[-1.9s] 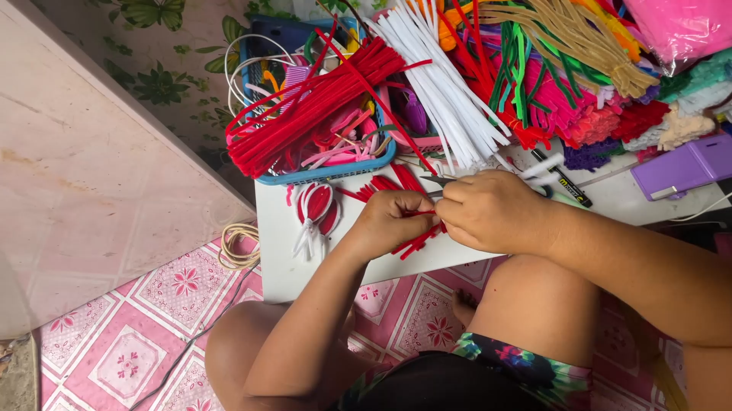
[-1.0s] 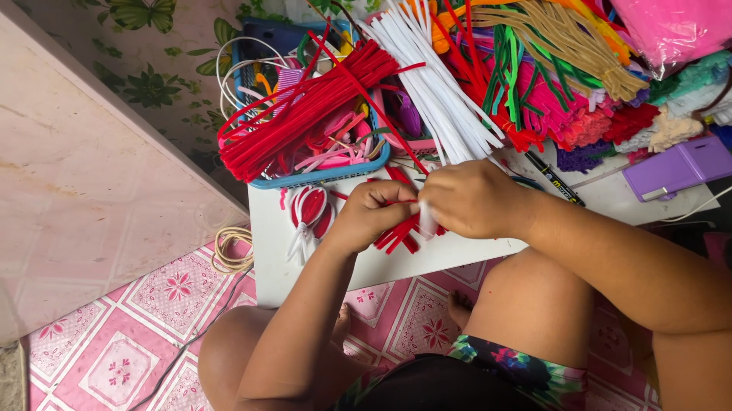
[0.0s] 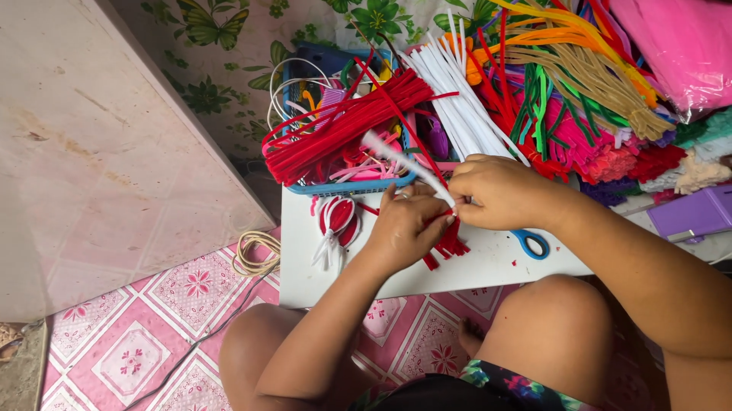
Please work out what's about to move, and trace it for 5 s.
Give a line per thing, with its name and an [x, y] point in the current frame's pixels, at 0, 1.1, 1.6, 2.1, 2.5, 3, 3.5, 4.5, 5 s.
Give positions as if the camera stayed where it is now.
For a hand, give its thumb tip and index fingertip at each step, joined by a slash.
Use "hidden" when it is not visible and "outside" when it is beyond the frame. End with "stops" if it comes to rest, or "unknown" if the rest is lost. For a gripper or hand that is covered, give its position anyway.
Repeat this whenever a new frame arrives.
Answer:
red and white pipe cleaner petal: [451, 208] [447, 196] [439, 212] [440, 203] [443, 212] [445, 215] [432, 205] [441, 212] [444, 216]
left hand: [449, 219]/[446, 214] [426, 202]/[417, 196] [426, 212]/[423, 212] [427, 215]/[423, 216] [427, 210]/[423, 215] [445, 218]/[436, 222] [441, 212]/[411, 225] [442, 220]/[436, 226] [444, 230]/[438, 233]
right hand: [463, 205]/[470, 206] [449, 197]/[450, 200] [453, 208]/[452, 214] [455, 194]/[449, 198] [429, 227]/[422, 221] [422, 247]/[417, 261] [493, 187]/[480, 170] [450, 207]/[454, 217] [455, 209]/[457, 219]

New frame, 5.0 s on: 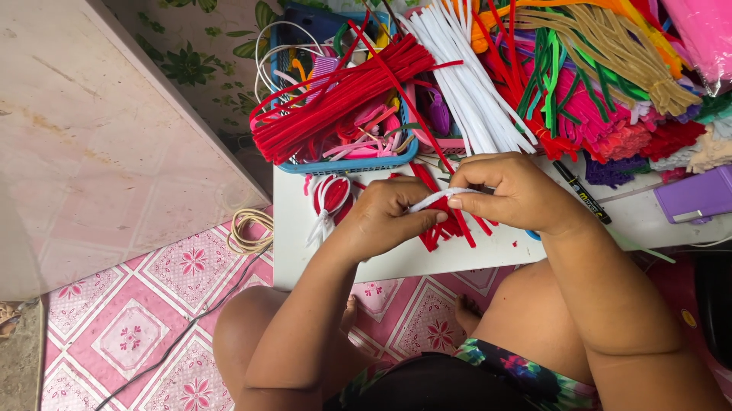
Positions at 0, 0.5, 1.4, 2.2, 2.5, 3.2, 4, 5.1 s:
red and white pipe cleaner petal: [441, 201] [440, 202] [442, 207] [444, 208] [441, 211] [434, 220] [436, 217] [438, 224]
left hand: [441, 217]/[435, 220] [435, 207]/[432, 206] [428, 207]/[420, 211] [433, 202]/[426, 208] [434, 193]/[431, 192] [423, 214]/[435, 206] [432, 208]/[430, 208] [437, 233]/[429, 239]
right hand: [454, 193]/[455, 205] [454, 194]/[452, 202] [457, 210]/[462, 222] [420, 235]/[418, 253] [420, 238]/[423, 263] [419, 244]/[433, 271] [418, 244]/[432, 271] [455, 225]/[457, 219]

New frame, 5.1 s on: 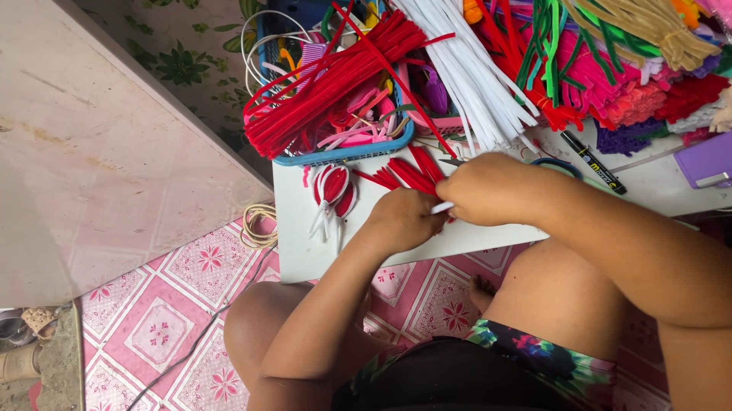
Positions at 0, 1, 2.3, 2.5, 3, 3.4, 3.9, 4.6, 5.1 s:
red and white pipe cleaner petal: [439, 209] [423, 234] [423, 218] [420, 216] [435, 202] [446, 191] [458, 194] [451, 198] [436, 207]
left hand: [439, 218]/[432, 224] [453, 229]/[457, 234] [443, 204]/[453, 210] [439, 201]/[450, 205] [442, 213]/[413, 218] [447, 199]/[440, 201] [456, 209]/[447, 209] [450, 208]/[445, 209] [451, 187]/[451, 200]
right hand: [456, 209]/[459, 202] [444, 215]/[447, 209] [463, 165]/[462, 171] [459, 156]/[452, 156] [419, 192]/[428, 201] [459, 192]/[465, 185] [453, 178]/[456, 172] [458, 186]/[465, 184] [444, 166]/[450, 170]

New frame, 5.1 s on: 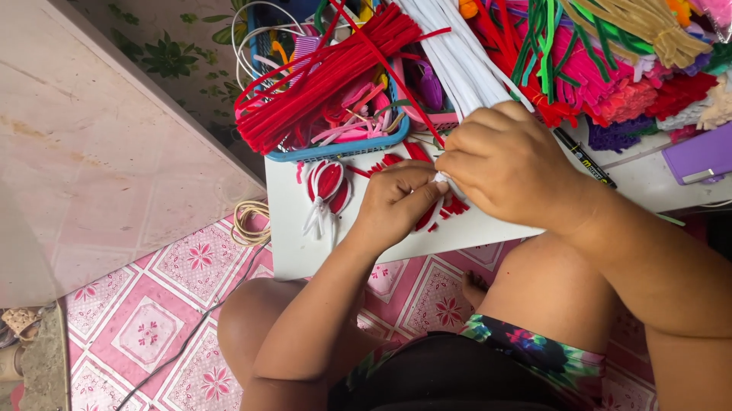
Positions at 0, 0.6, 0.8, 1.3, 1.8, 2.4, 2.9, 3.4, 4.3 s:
red and white pipe cleaner petal: [432, 203] [441, 189] [445, 188] [447, 187] [433, 124] [442, 102] [387, 145] [418, 184] [420, 212]
left hand: [448, 183]/[447, 197] [444, 196]/[438, 205] [445, 196]/[440, 198] [440, 191]/[442, 193] [581, 80]/[637, 6] [429, 170]/[424, 126] [407, 159]/[407, 145] [424, 197]/[429, 189] [435, 217]/[442, 211]
right hand: [442, 162]/[447, 166] [455, 179]/[462, 177] [464, 187]/[469, 185] [461, 188]/[467, 196] [444, 166]/[458, 167] [445, 146]/[457, 147] [408, 182]/[419, 185] [426, 167]/[425, 167] [439, 184]/[426, 183]

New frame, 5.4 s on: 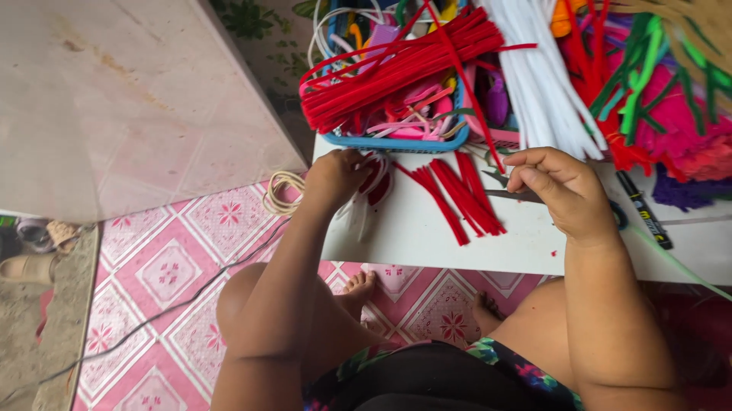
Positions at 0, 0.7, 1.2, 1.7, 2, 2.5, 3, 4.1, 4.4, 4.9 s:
long red pipe cleaner: [468, 86] [495, 77] [565, 127] [536, 142] [517, 117] [501, 61] [494, 65] [435, 165] [421, 184] [432, 178]
left hand: [366, 169]/[364, 163] [459, 96]/[466, 90] [485, 119]/[502, 95] [387, 119]/[397, 116] [351, 116]/[366, 110] [455, 157]/[451, 155] [467, 170]/[462, 171] [442, 180]/[447, 163] [379, 151]/[386, 131] [401, 148]/[406, 130]
right hand: [524, 169]/[509, 164] [479, 168]/[492, 130] [546, 155]/[534, 154] [584, 159]/[579, 151] [593, 145]/[581, 145] [479, 175]/[478, 170] [471, 183]/[471, 182] [479, 211]/[471, 222] [472, 217]/[467, 228] [476, 213]/[471, 224]

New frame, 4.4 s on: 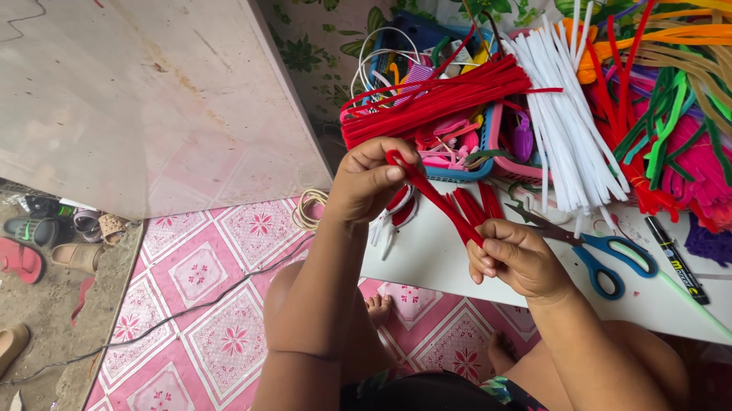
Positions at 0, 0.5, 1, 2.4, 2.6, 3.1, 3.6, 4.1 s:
long red pipe cleaner: [435, 196] [442, 192] [412, 193] [448, 219] [451, 221] [463, 224] [468, 227] [471, 236]
bunch of short red pipe cleaners: [455, 211] [455, 211] [460, 229] [454, 226] [456, 227] [466, 227] [470, 229] [474, 237]
left hand: [403, 171]/[411, 155] [423, 170]/[429, 155] [408, 182]/[409, 177] [446, 210]/[448, 199] [450, 210]/[451, 202] [468, 217]/[462, 217] [468, 222]/[460, 227] [451, 193]/[446, 166]
right hand: [486, 243]/[481, 253] [491, 239]/[485, 249] [458, 224]/[462, 221] [472, 240]/[465, 227] [477, 227]/[466, 216] [470, 233]/[467, 245] [468, 234]/[466, 251] [472, 242]/[468, 253]

